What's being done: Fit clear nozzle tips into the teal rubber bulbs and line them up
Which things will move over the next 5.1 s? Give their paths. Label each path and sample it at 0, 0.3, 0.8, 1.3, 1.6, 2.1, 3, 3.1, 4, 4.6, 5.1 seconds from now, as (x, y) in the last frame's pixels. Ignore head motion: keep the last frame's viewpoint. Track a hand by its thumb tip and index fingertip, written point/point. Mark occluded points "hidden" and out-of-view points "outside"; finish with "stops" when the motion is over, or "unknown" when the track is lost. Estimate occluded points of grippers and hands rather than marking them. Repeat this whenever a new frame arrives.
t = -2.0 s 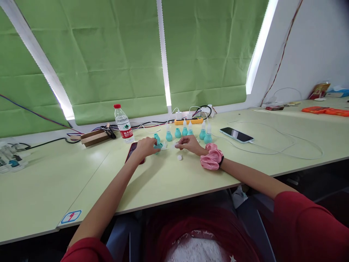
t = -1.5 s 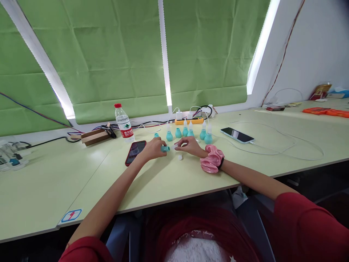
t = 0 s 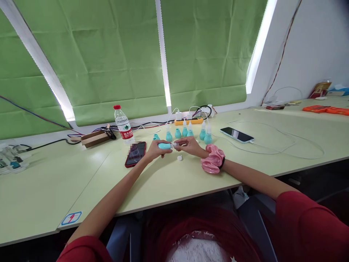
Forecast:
teal rubber bulb: (164, 146) (165, 146) (169, 149) (163, 145) (165, 148) (165, 149) (164, 148) (165, 148) (155, 142) (150, 139) (148, 136)
clear nozzle tip: (174, 145) (175, 146) (178, 149) (173, 145) (174, 147) (175, 149) (174, 147) (174, 146) (158, 137) (148, 132) (147, 129)
translucent white nozzle cap: (180, 158) (180, 158) (180, 158) (180, 158) (179, 150) (180, 149) (177, 147) (178, 146) (158, 134) (148, 128) (147, 125)
right hand: (176, 148)/(174, 144) (177, 147)/(175, 147) (178, 146)/(178, 150) (176, 156)/(175, 151) (180, 154)/(179, 152) (180, 154)/(181, 147) (180, 150)/(177, 147) (180, 149)/(177, 146) (178, 145)/(177, 139) (180, 147)/(179, 144) (180, 149)/(179, 146)

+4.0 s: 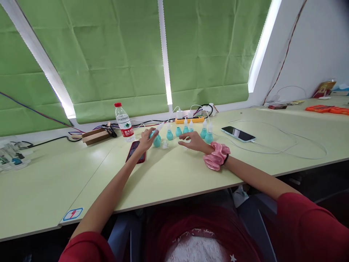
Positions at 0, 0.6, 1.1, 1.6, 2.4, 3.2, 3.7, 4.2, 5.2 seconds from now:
teal rubber bulb: (156, 140) (151, 137) (149, 134) (150, 135) stops
clear nozzle tip: (158, 135) (149, 130) (148, 127) (149, 128) stops
translucent white nozzle cap: (159, 132) (149, 126) (148, 123) (148, 124) stops
clear nozzle tip: (165, 146) (165, 146) (165, 146) (165, 146) hidden hidden (178, 146) (180, 146) (182, 148)
right hand: (179, 143)/(178, 138) (181, 145)/(180, 143) (181, 148)/(180, 145) (181, 148)/(180, 144) (179, 148)/(177, 139) (183, 143)/(187, 143) (184, 146)/(181, 142) (182, 147)/(180, 144) (187, 150)/(183, 148)

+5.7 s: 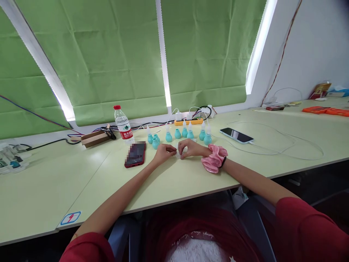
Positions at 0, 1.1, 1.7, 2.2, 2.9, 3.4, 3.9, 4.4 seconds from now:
right hand: (183, 158)/(181, 156) (181, 156)/(179, 151) (181, 156)/(179, 152) (180, 156)/(179, 152) (177, 151)/(175, 149) stops

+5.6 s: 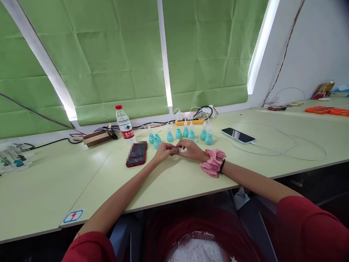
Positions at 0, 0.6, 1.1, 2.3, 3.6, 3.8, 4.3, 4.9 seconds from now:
teal rubber bulb: (157, 143) (157, 143) hidden (168, 150) (171, 155) (172, 155) (175, 155) (167, 149)
left hand: (178, 150)/(179, 151) (178, 153)/(180, 148) (168, 141)/(166, 136) (173, 155)/(173, 150) (172, 157)/(171, 157) (173, 157)/(172, 156) (174, 157)/(175, 154) (176, 150)/(173, 147)
right hand: (177, 152)/(177, 150) (178, 151)/(177, 149) (178, 149)/(177, 146) (178, 146)/(178, 144) (178, 154)/(180, 157) (179, 153)/(181, 157) (178, 152)/(180, 154) (183, 145)/(185, 143)

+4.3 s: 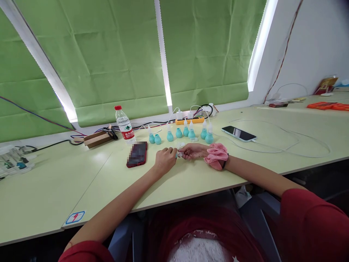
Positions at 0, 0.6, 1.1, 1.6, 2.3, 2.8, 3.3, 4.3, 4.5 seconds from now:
teal rubber bulb: (176, 154) (167, 149) (167, 150) (166, 150) (169, 149) (158, 148) (159, 145) (156, 146) (156, 146)
clear nozzle tip: (180, 154) (177, 146) (178, 145) (177, 144) (177, 144) (156, 139) stops
left hand: (174, 156)/(176, 154) (176, 149)/(173, 147) (175, 148)/(174, 151) (175, 148)/(174, 149) (176, 149)/(173, 146) (159, 141)/(157, 141) (163, 146)/(162, 142) (175, 154)/(176, 153) (175, 155)/(174, 152)
right hand: (178, 152)/(180, 154) (183, 144)/(185, 143) (181, 145)/(180, 145) (182, 143)/(181, 143) (180, 142)/(182, 143) (180, 149)/(178, 144) (186, 148)/(182, 143) (182, 147)/(181, 148) (186, 142)/(185, 142)

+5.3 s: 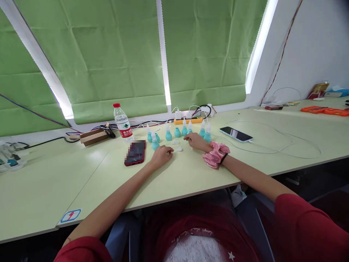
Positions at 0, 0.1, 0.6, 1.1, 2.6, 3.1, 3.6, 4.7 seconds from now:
right hand: (190, 140)/(184, 141) (190, 141)/(185, 141) (181, 145)/(179, 143) (174, 150)/(179, 148) (178, 153)/(174, 151) (178, 154)/(173, 152) (177, 155)/(172, 151) (175, 150)/(175, 149)

